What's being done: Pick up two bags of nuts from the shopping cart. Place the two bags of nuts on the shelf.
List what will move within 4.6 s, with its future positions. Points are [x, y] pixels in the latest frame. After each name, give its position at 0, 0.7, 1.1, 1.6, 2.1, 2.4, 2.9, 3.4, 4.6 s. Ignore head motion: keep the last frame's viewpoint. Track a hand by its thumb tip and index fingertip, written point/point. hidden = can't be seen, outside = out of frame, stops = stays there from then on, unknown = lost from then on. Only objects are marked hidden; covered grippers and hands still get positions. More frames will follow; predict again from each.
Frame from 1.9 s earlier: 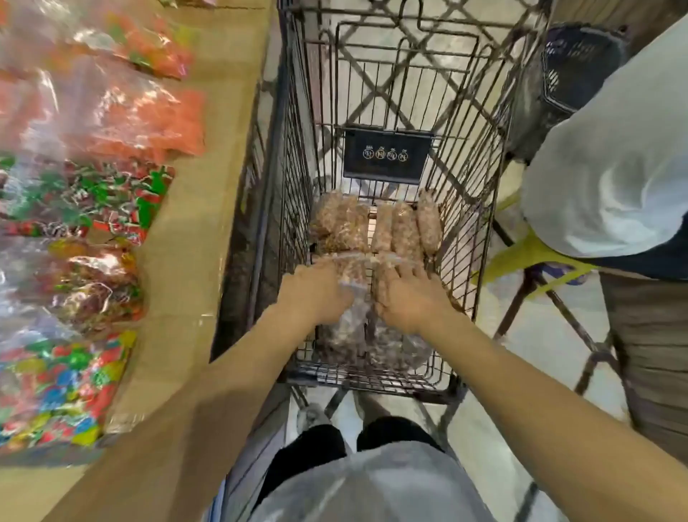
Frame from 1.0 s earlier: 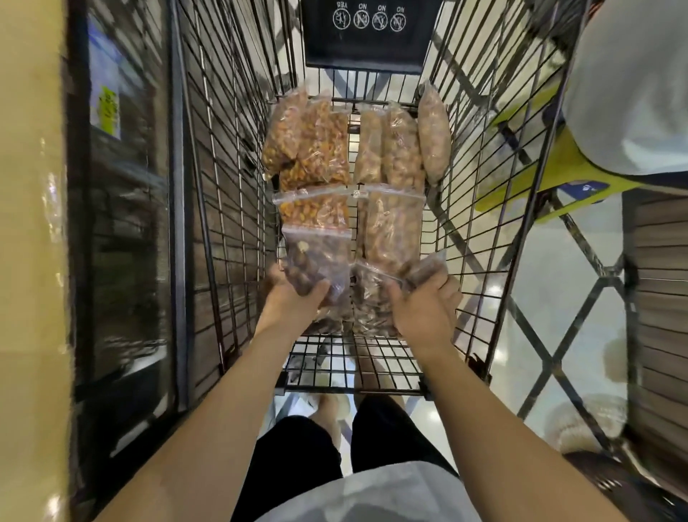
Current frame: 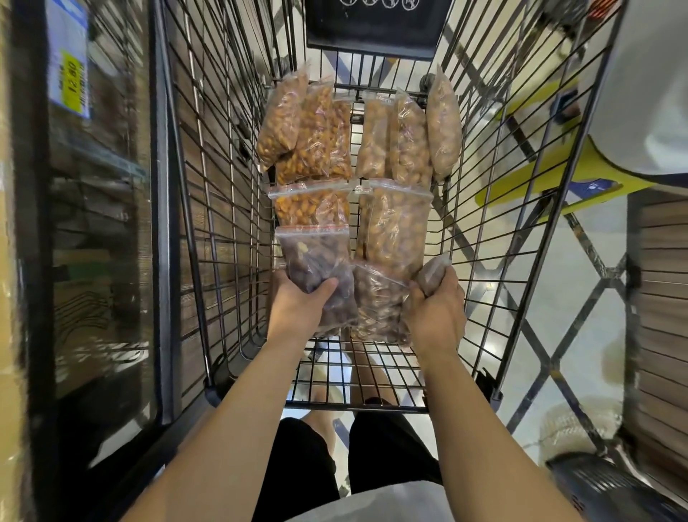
zip bag of round brown nuts with one pale nut: [318, 270] [310, 274] [288, 287] outside hidden hidden hidden hidden hidden
zip bag of round brown nuts: [430, 282] [433, 299] [405, 312] [409, 505] hidden hidden hidden hidden hidden
left hand: [332, 276]/[295, 272] [315, 277]/[294, 268] [288, 285]/[270, 269] [68, 429]/[36, 340] unknown
right hand: [416, 281]/[447, 265] [419, 292]/[442, 257] [408, 284]/[426, 231] [474, 367]/[406, 303] unknown

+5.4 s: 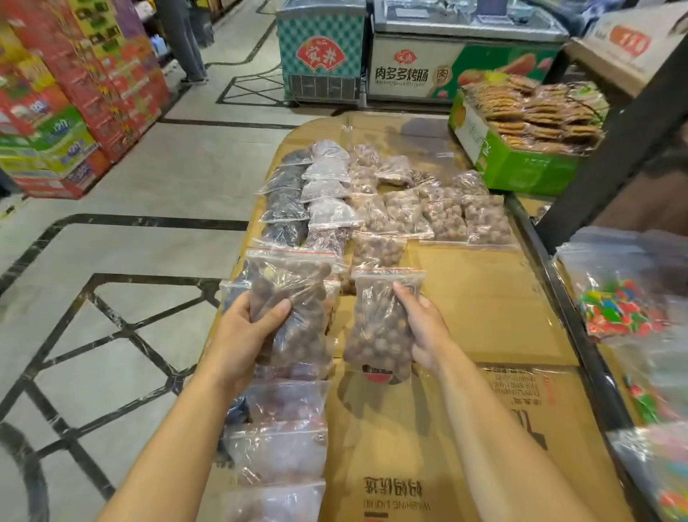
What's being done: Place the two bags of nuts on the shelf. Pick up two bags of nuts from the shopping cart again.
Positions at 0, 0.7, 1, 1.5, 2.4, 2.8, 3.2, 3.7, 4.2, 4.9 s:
zip bag of round brown nuts with one pale nut: [292, 307] [295, 302] [299, 306] [341, 324] [366, 370] [366, 371] [369, 368] [358, 346] stops
zip bag of round brown nuts: [382, 321] [367, 307] [371, 309] [373, 305] [375, 297] stops
left hand: [295, 302]/[285, 296] [293, 295]/[287, 281] [297, 299]/[292, 288] [347, 335]/[340, 322] [375, 371]/[352, 358] [376, 374]/[354, 364] [385, 387]/[367, 363] [437, 429]/[407, 379] outside/[481, 450] outside
right hand: [390, 285]/[383, 292] [364, 273]/[374, 290] [379, 276]/[390, 281] [374, 308]/[362, 317] [382, 369]/[386, 359] [384, 366]/[388, 362] [409, 378]/[423, 354] [488, 429]/[507, 389] outside/[622, 493] outside

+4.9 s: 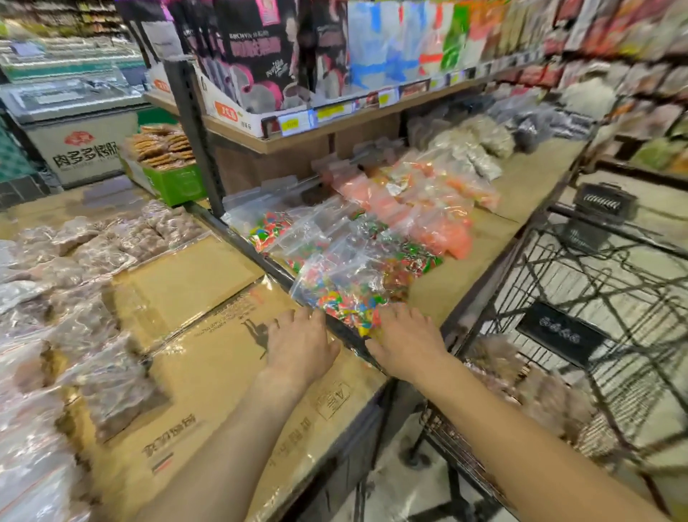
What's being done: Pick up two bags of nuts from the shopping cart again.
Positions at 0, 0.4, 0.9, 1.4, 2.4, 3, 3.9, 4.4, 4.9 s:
zip bag of dark round nuts: hidden [476, 420] [476, 420] [476, 420] [476, 414] [463, 428] [471, 419] [491, 388] [496, 328]
zip bag of round brown nuts: hidden [512, 455] [512, 455] [512, 455] [512, 443] [506, 456] [506, 460] [541, 421] [553, 357]
left hand: [338, 337]/[318, 311] [431, 320]/[410, 296] [500, 330]/[478, 306] [513, 338]/[499, 321] [482, 411]/[461, 400] [479, 431]/[451, 414] [490, 415]/[471, 418] [508, 384]/[487, 384] [509, 318]/[491, 321]
right hand: [368, 337]/[384, 310] [455, 322]/[469, 307] [517, 339]/[530, 327] [532, 348]/[557, 336] [503, 430]/[535, 451] [495, 430]/[508, 456] [504, 442]/[511, 458] [551, 406]/[554, 415] [564, 332]/[563, 352]

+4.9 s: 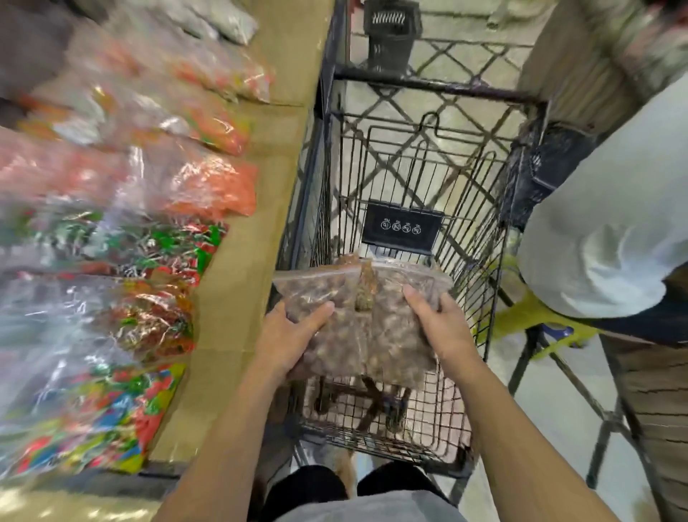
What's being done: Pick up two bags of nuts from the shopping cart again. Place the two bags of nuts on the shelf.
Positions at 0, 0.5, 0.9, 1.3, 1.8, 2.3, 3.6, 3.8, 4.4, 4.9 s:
zip bag of dark round nuts: [326, 321] [287, 381] outside outside hidden hidden hidden hidden hidden hidden
zip bag of round brown nuts: [401, 323] [400, 307] [373, 379] outside outside hidden outside outside outside outside
left hand: [334, 304]/[318, 306] [291, 333]/[274, 333] [214, 456]/[172, 457] outside unknown
right hand: [402, 286]/[408, 303] [387, 269]/[401, 247] [336, 330]/[346, 315] outside/[193, 396] unknown

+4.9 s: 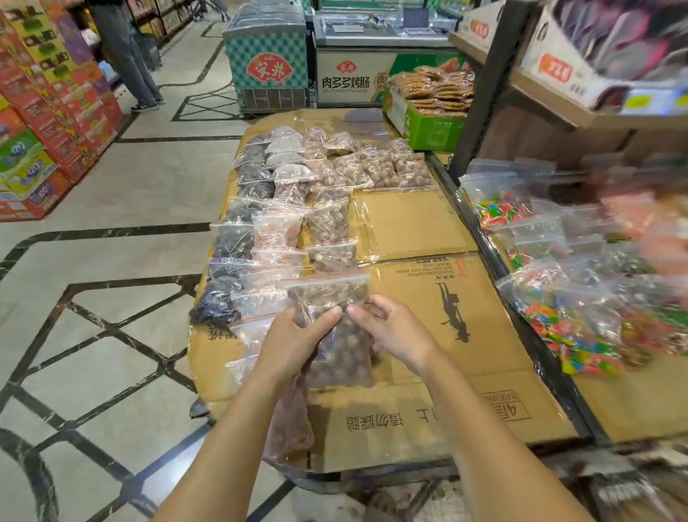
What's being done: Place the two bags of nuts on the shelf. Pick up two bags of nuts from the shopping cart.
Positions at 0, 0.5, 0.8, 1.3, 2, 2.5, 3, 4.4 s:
zip bag of dark round nuts: [335, 330] [370, 357] [365, 369] [367, 372] [394, 401] [394, 401] [394, 401] hidden
left hand: [342, 306]/[322, 330] [365, 333]/[349, 329] [355, 351]/[343, 353] [356, 356]/[336, 358] [402, 349]/[369, 319] [485, 374]/[465, 329] [618, 460]/[598, 399] outside
right hand: [349, 303]/[349, 301] [374, 333]/[373, 334] [364, 347]/[365, 351] [362, 351]/[372, 355] [433, 344]/[444, 316] [518, 383]/[544, 366] [651, 489]/[682, 476] outside

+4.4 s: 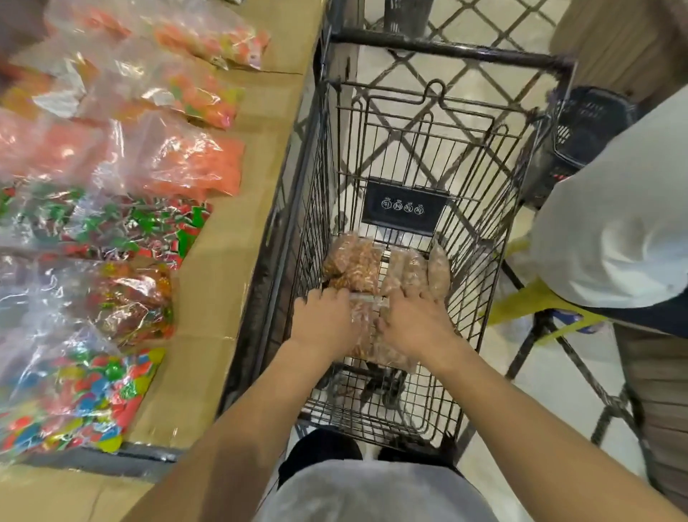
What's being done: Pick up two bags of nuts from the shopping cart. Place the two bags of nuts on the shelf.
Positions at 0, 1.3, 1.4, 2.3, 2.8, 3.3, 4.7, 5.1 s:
zip bag of orange-brown almonds: [360, 323] [347, 324] [347, 324] [353, 331] [334, 372] outside outside outside
zip bag of pale tan nuts: [391, 344] [398, 331] [399, 332] [410, 339] [418, 343] [322, 431] outside outside
left hand: [358, 318]/[341, 295] [353, 320]/[332, 322] [353, 320]/[333, 323] [352, 332]/[344, 334] [337, 374]/[314, 369] outside outside outside
right hand: [377, 317]/[392, 288] [394, 317]/[406, 335] [394, 320]/[406, 335] [403, 340]/[418, 332] [399, 340]/[418, 317] [303, 427]/[323, 370] outside outside

